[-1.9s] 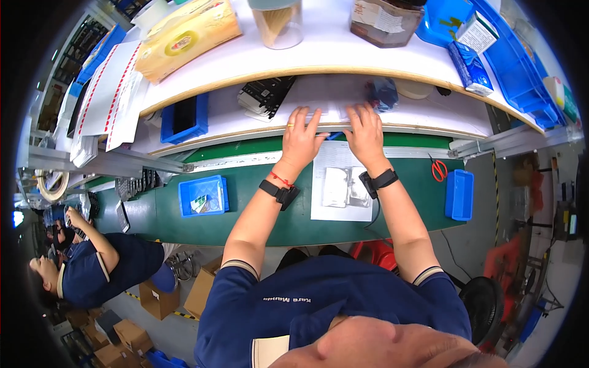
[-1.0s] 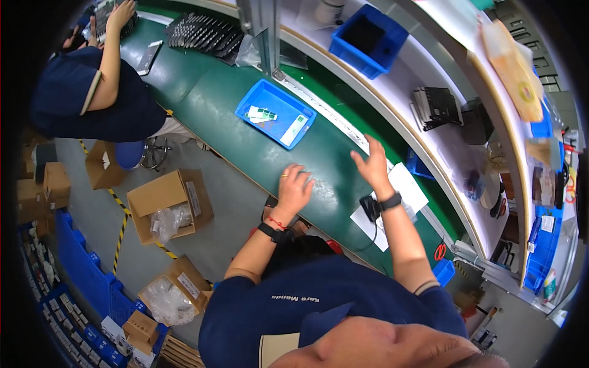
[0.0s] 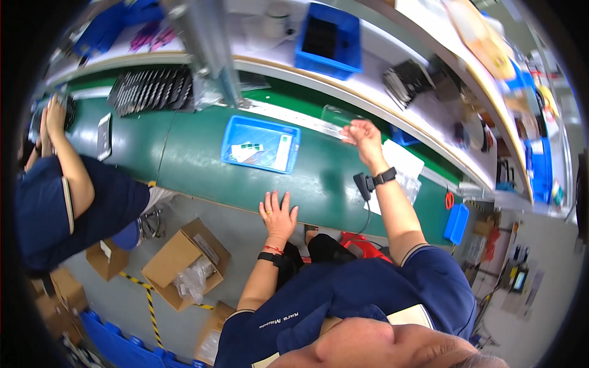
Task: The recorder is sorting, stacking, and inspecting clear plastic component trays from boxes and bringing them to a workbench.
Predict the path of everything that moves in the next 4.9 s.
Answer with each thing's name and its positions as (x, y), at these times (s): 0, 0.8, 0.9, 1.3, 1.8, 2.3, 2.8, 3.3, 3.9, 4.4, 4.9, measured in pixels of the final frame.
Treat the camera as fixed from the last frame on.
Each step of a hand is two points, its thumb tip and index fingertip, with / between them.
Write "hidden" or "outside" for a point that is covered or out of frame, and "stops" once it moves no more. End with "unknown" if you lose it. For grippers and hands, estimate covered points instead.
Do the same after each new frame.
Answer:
orange plastic stool: hidden hidden hidden hidden hidden (277, 315) (280, 319) hidden hidden (336, 300) hidden
left hand: (296, 208)/(287, 194) (269, 209)/(263, 192) (269, 211)/(263, 193) (256, 249)/(242, 238) (266, 281)/(263, 281) (266, 290)/(268, 290) (276, 298)/(281, 295) (244, 322)/(248, 319) (164, 283)/(164, 279) (402, 95)/(399, 95) (299, 274)/(301, 262)
right hand: (352, 128)/(352, 122) (381, 254)/(376, 256) (380, 255)/(376, 257) (393, 238)/(387, 238) (354, 217)/(356, 217) (289, 188)/(291, 187) (215, 222)/(218, 219) (204, 280)/(203, 275) (319, 238)/(325, 229) (385, 242)/(392, 240) (409, 200)/(420, 192)

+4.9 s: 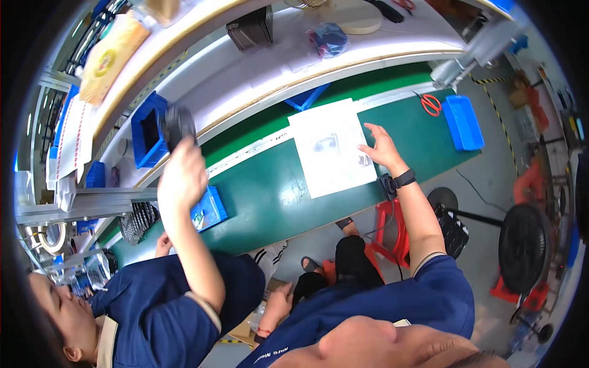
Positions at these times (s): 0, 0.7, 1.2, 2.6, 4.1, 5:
stack of clear plastic trays: (327, 153) (317, 160) (302, 176) (295, 185) hidden hidden
stack of clear plastic trays: (351, 147) (340, 151) (366, 150) (328, 162) hidden hidden
left hand: (293, 296)/(291, 284) (324, 173)/(305, 173) (315, 197)/(299, 190) (297, 200)/(274, 193) (340, 344)/(343, 340) (326, 362)/outside
right hand: (361, 147)/(368, 126) (336, 157)/(349, 136) (363, 161)/(366, 141) (324, 174)/(339, 142) (253, 360)/(248, 360) (311, 367)/outside

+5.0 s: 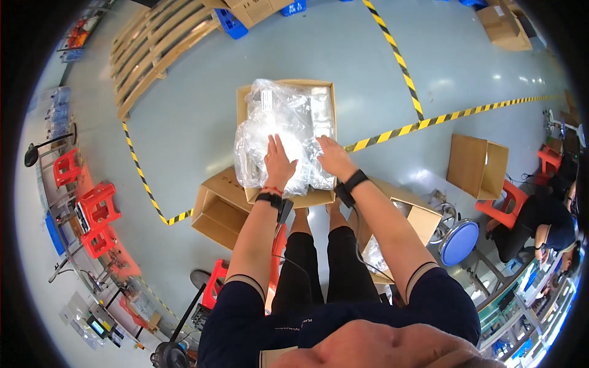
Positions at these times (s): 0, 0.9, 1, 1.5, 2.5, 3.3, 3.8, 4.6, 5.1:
large clear plastic bag: (311, 133) (318, 144) (323, 143) (323, 144) (322, 141) (317, 131) stops
bunch of clear plastic trays: hidden hidden hidden hidden hidden (319, 147) (311, 161) (303, 175) (291, 195)
left hand: (290, 162)/(273, 139) (306, 187)/(301, 183) (306, 177)/(297, 168) (306, 171)/(297, 146) (317, 181)/(294, 150) (296, 151)/(283, 145) (302, 167)/(296, 166) (305, 175)/(293, 163) (294, 186)/(285, 175)
right hand: (318, 159)/(318, 144) (353, 162)/(355, 164) (358, 161)/(358, 163) (363, 158)/(364, 160) (342, 180)/(346, 157) (329, 157)/(333, 141) (316, 158)/(325, 150) (306, 189)/(306, 171) (298, 187)/(300, 178)

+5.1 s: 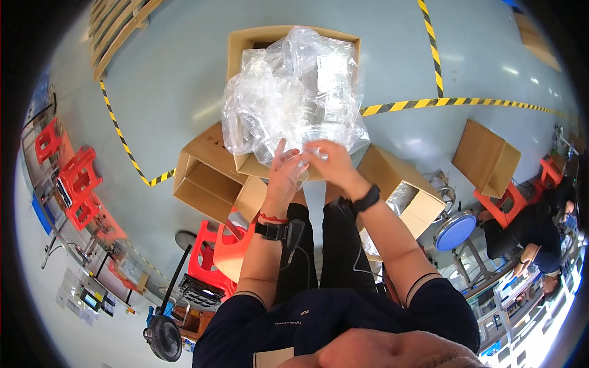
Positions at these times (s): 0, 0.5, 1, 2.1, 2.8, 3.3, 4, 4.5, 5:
bunch of clear plastic trays: (294, 168) (284, 176) (317, 166) (290, 181) (294, 183) (306, 183) (322, 183) (315, 187) (285, 205)
left hand: (299, 159)/(288, 141) (288, 169)/(285, 155) (318, 165)/(309, 137) (291, 182)/(286, 159) (296, 183)/(291, 160) (294, 181)/(298, 152) (335, 193)/(311, 153) (323, 189)/(316, 162) (288, 213)/(285, 184)
right hand: (304, 159)/(307, 148) (325, 128)/(337, 107) (316, 181)/(320, 150) (328, 116)/(333, 103) (344, 114)/(346, 112) (346, 189)/(346, 194) (342, 180)/(339, 163) (330, 194)/(325, 178) (276, 166)/(269, 155)

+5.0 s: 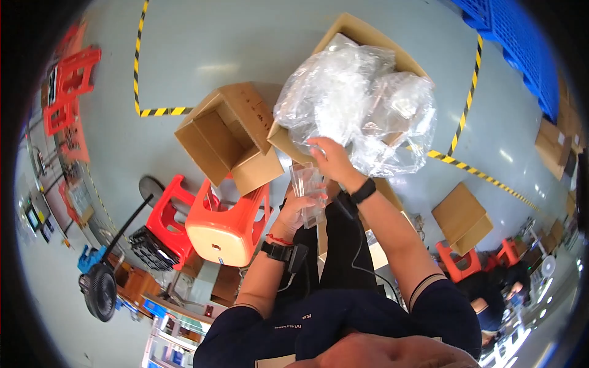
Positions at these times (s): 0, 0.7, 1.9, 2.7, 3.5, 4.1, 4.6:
crumpled clear plastic bag: (328, 95) (333, 106) (328, 102) (341, 105) (339, 109) (350, 108) (343, 110)
bunch of clear plastic trays: (308, 193) (290, 192) (295, 189) (286, 191) (287, 190) (287, 191) (289, 165)
left hand: (312, 203)/(313, 173) (295, 197)/(296, 179) (299, 191)/(301, 176) (292, 192)/(292, 177) (292, 192)/(295, 178) (292, 192)/(293, 179) (307, 178)/(280, 144)
right hand: (313, 152)/(311, 139) (342, 123)/(337, 102) (395, 182)/(408, 181) (329, 149)/(327, 144) (348, 99)/(343, 95) (336, 106)/(339, 101) (357, 107)/(365, 104)

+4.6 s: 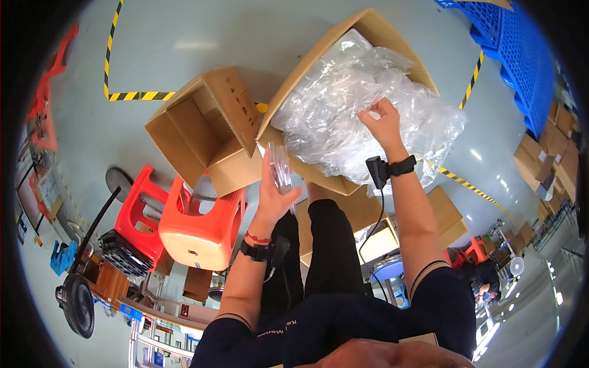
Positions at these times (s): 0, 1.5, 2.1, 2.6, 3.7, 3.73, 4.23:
crumpled clear plastic bag: (345, 115) (335, 105) stops
bunch of clear plastic trays: (281, 173) (391, 224) (356, 208) (274, 202) (265, 220) (265, 221) (253, 314)
left hand: (300, 189)/(270, 148) (393, 246)/(382, 166) (365, 230)/(342, 162) (284, 212)/(270, 177) (270, 232)/(261, 194) (271, 234)/(261, 195) (269, 322)/(229, 279)
right hand: (359, 114)/(367, 110) (406, 241)/(415, 210) (360, 244)/(371, 201) (300, 206)/(300, 197) (355, 136)/(348, 122) (354, 144)/(347, 129) (281, 326)/(270, 327)

